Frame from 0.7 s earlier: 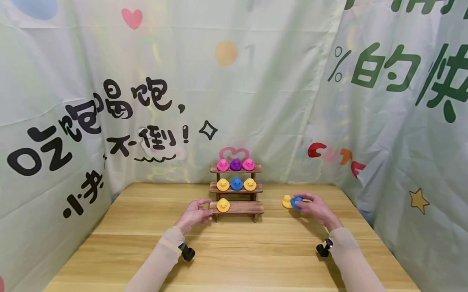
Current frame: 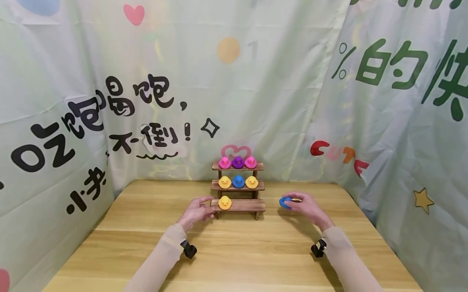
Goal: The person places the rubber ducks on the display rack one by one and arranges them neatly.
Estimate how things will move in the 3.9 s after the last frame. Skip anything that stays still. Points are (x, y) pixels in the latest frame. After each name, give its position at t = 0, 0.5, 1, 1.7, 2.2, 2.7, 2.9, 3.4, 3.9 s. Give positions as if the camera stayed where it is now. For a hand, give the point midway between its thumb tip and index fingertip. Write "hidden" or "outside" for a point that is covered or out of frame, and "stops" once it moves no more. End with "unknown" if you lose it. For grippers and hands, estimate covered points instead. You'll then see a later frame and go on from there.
blue rubber duck: (285, 202) (276, 201) (270, 198) (260, 198) (252, 201) (243, 203) (242, 202) stops
right hand: (288, 200) (279, 198) (273, 195) (262, 196) (255, 198) (246, 201) (244, 201) (240, 202) (240, 203)

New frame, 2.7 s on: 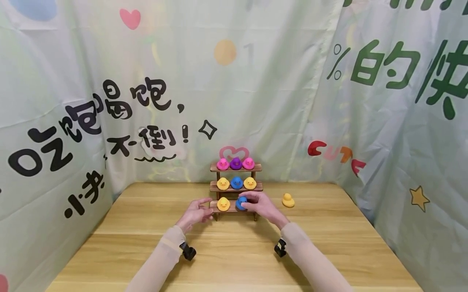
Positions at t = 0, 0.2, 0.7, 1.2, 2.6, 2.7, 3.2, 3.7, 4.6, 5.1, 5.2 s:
right hand: (244, 201) (242, 201) (238, 202) (238, 204) (247, 199) (249, 199) (257, 198) (265, 196) (286, 194) stops

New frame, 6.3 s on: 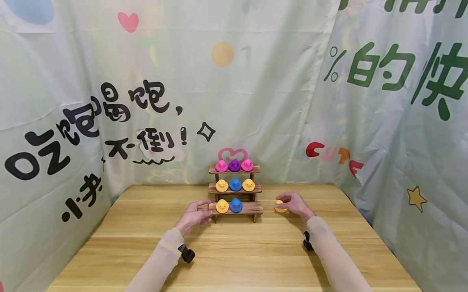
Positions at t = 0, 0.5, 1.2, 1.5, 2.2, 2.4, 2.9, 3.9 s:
yellow rubber duck: (281, 206) (279, 206) (277, 202) (275, 200) (265, 203) (262, 203) (254, 205) (249, 205)
right hand: (281, 203) (281, 202) (278, 202) (275, 200) (267, 201) (265, 203) (258, 205) (252, 204)

